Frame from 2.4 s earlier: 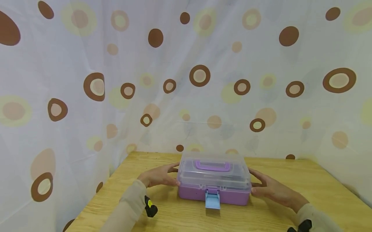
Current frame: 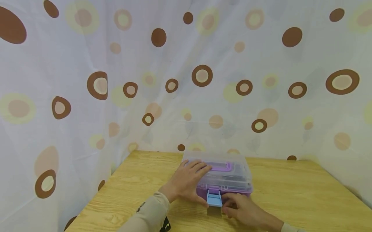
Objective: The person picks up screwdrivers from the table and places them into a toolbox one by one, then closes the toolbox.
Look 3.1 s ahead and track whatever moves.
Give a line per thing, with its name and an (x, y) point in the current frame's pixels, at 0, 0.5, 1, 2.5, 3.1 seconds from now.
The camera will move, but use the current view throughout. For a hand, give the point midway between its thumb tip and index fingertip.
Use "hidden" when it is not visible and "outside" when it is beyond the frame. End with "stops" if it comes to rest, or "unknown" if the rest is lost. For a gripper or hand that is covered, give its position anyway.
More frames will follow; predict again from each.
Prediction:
light blue toolbox latch: (214, 200) (215, 199) (215, 194) stops

